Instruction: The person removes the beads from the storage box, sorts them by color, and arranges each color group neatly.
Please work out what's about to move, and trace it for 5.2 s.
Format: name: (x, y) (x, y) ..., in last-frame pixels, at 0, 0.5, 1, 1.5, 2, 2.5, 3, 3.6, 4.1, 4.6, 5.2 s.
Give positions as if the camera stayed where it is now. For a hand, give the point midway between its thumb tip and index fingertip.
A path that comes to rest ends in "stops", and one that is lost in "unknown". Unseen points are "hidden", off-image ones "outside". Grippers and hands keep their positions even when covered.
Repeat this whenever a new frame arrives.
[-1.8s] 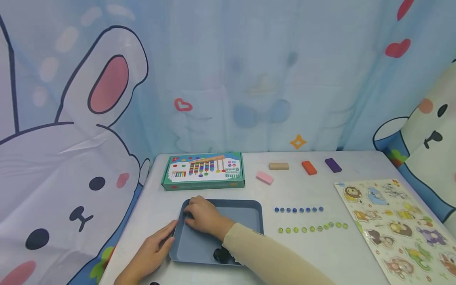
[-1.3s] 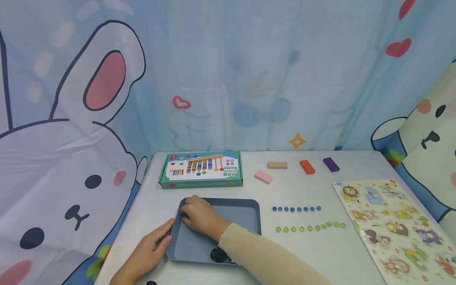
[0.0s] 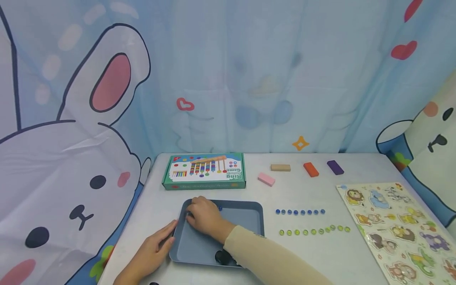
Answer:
blue glass bead: hidden hidden hidden hidden (197, 220) (185, 225) (189, 221) (194, 215) (224, 200) (276, 192) (317, 198)
right hand: (194, 215) (195, 213) (196, 214) (203, 216) (205, 219) (193, 224) (189, 232) (200, 218) (230, 202) (282, 195) (323, 200)

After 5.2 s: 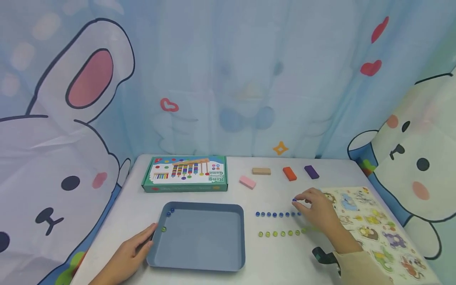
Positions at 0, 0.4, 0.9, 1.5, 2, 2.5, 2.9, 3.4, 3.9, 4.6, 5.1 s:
blue glass bead: (294, 200) (305, 209) stops
green glass bead: (164, 229) (164, 229) (164, 229) (164, 229) (164, 229) (164, 229) (164, 229) (164, 229) (169, 225) (192, 208) (231, 205)
right hand: (299, 202) (310, 210) (310, 213) (303, 202) (252, 200) (208, 211) (184, 222) (172, 231) (170, 232) (196, 214) (237, 209)

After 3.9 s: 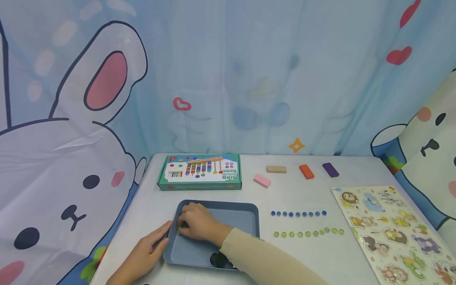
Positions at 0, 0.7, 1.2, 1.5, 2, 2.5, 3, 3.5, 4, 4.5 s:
green glass bead: (180, 227) (204, 210) (245, 206) (277, 205) (312, 214) (333, 220) (344, 226) (347, 230) stops
right hand: (185, 230) (210, 212) (251, 209) (282, 207) (316, 215) (338, 221) (349, 228) (352, 232) (352, 233) (358, 223)

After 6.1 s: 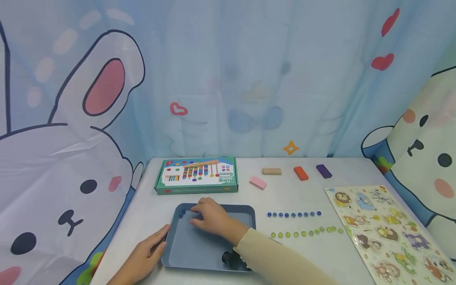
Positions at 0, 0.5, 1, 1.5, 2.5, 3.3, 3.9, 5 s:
blue glass bead: (181, 215) (181, 215) (181, 219) (180, 222) (208, 204) (250, 191) (283, 190) (325, 210)
right hand: (198, 217) (190, 219) (186, 220) (185, 223) (214, 205) (256, 192) (290, 190) (331, 209)

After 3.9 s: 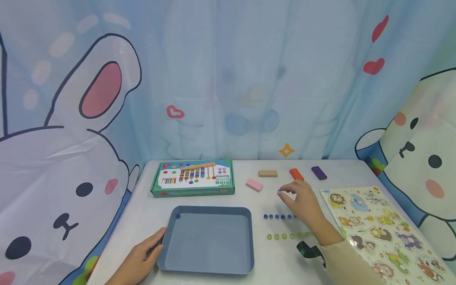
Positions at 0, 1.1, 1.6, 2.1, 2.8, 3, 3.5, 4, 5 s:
blue glass bead: (279, 192) (320, 211) (320, 213) stops
right hand: (286, 192) (326, 210) (326, 214) (321, 197) (241, 204) (223, 210) (198, 219) (184, 222) (193, 214)

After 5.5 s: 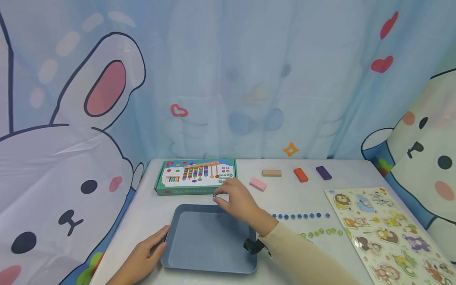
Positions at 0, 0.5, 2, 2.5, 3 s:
blue glass bead: (214, 196) (248, 190) (332, 207) (333, 214) (334, 215)
right hand: (221, 198) (254, 192) (338, 209) (339, 216) (338, 217)

